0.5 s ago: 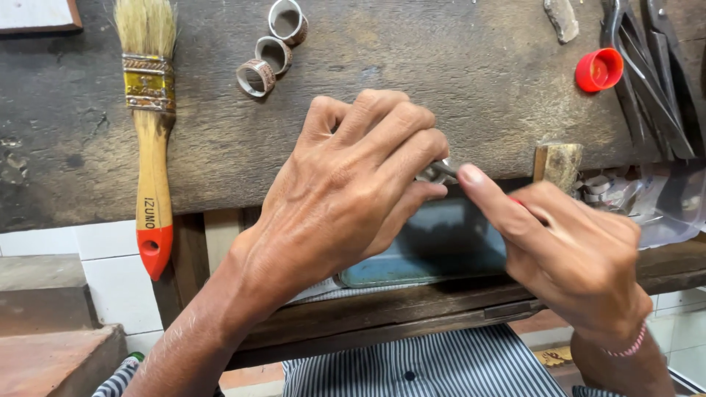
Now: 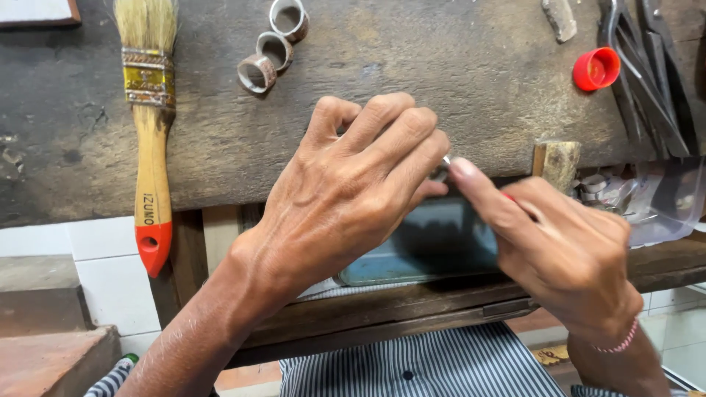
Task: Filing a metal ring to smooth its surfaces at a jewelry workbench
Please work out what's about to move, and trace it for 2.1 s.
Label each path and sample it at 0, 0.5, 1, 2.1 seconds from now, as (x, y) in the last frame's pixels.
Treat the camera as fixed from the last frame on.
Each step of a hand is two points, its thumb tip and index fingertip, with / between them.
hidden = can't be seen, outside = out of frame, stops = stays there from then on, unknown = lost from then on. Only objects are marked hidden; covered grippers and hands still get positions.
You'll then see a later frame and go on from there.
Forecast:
metal file with red handle: (477, 179) (484, 186) (474, 184) (494, 201)
left hand: (450, 172)/(428, 153) (456, 167)/(425, 157) (425, 176)/(426, 155) (431, 184)/(426, 160)
right hand: (502, 183)/(464, 167) (522, 190)/(471, 174) (514, 187)/(464, 171) (541, 218)/(502, 201)

